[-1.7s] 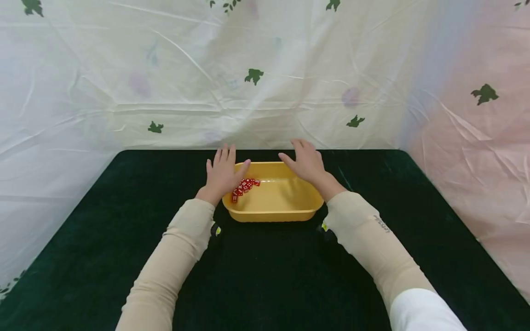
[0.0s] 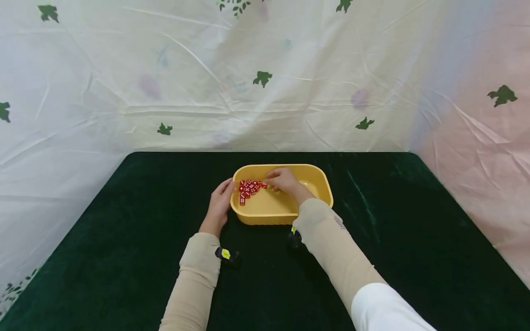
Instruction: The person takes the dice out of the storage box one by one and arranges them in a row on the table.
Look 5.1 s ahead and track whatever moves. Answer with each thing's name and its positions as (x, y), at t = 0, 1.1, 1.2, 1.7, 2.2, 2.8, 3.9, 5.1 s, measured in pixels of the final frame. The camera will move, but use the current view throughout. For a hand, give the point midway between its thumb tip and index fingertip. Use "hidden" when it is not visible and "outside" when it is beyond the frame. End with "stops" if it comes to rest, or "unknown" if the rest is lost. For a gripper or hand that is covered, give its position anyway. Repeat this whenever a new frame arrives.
red die with white dots: (264, 186) (263, 186) (264, 184) (275, 168) (296, 161) (331, 165) (337, 197) (338, 200)
right hand: (267, 180) (264, 186) (264, 184) (274, 170) (297, 161) (332, 165) (337, 196) (342, 189)

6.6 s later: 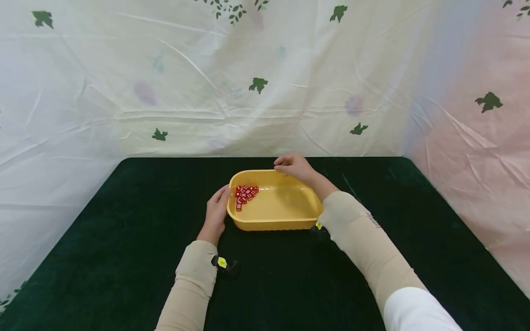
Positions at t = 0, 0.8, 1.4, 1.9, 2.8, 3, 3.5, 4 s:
red die with white dots: (256, 189) (256, 189) (256, 189) (256, 191) (261, 192) (263, 189) (274, 178) (303, 173)
right hand: (275, 167) (256, 183) (256, 189) (257, 194) (260, 194) (262, 190) (274, 179) (301, 175)

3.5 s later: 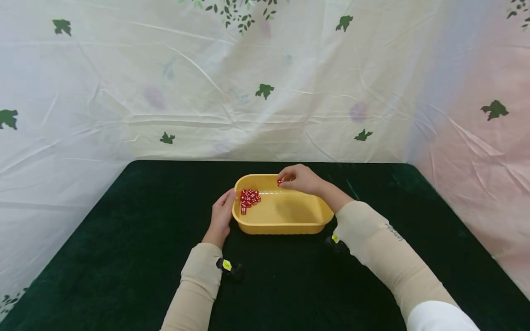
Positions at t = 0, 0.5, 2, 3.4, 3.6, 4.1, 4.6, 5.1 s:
red die with white dots: (280, 182) (308, 177) (346, 206) (344, 208) stops
right hand: (279, 183) (306, 179) (346, 205) (343, 205) (343, 197) (336, 174) (318, 160) (295, 162)

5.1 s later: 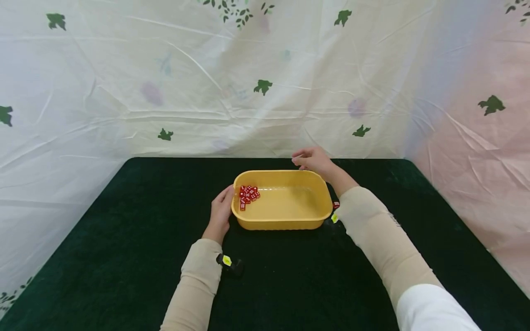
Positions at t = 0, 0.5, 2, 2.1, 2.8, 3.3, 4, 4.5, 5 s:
red die with white dots: (258, 195) (258, 195) (258, 195) (258, 195) (257, 196) (256, 195) (266, 178) (283, 167) (314, 167)
right hand: (293, 158) (268, 167) (255, 195) (255, 195) (256, 198) (255, 195) (264, 179) (282, 168) (314, 167)

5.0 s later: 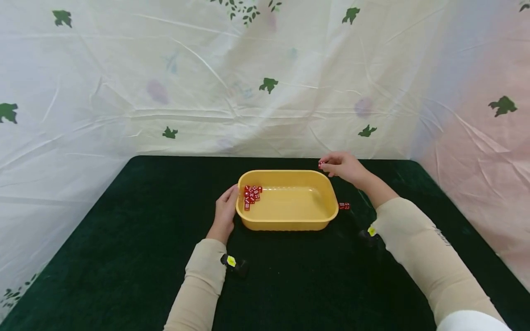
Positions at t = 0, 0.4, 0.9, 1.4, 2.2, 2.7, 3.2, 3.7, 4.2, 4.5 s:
red die with white dots: (321, 165) (343, 172) (352, 187) (352, 197) (352, 202) stops
right hand: (320, 166) (342, 171) (352, 185) (352, 196) (351, 201) (350, 201) (352, 183) (331, 158) (298, 158) (282, 164)

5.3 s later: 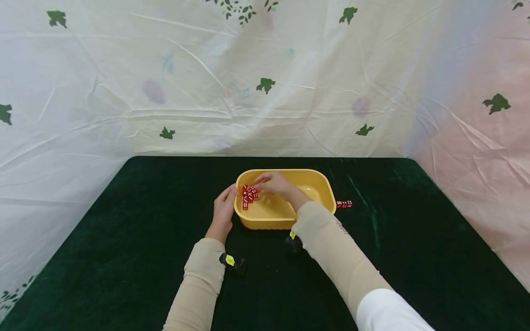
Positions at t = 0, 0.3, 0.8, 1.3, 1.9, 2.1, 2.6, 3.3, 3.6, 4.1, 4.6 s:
red die with white dots: (255, 196) (255, 196) (255, 196) (256, 196) (255, 197) (256, 195) (263, 190) (283, 173) (299, 168) (327, 160) (349, 178)
right hand: (255, 186) (254, 190) (253, 195) (255, 200) (254, 202) (255, 202) (262, 191) (282, 174) (297, 169) (326, 162) (348, 177)

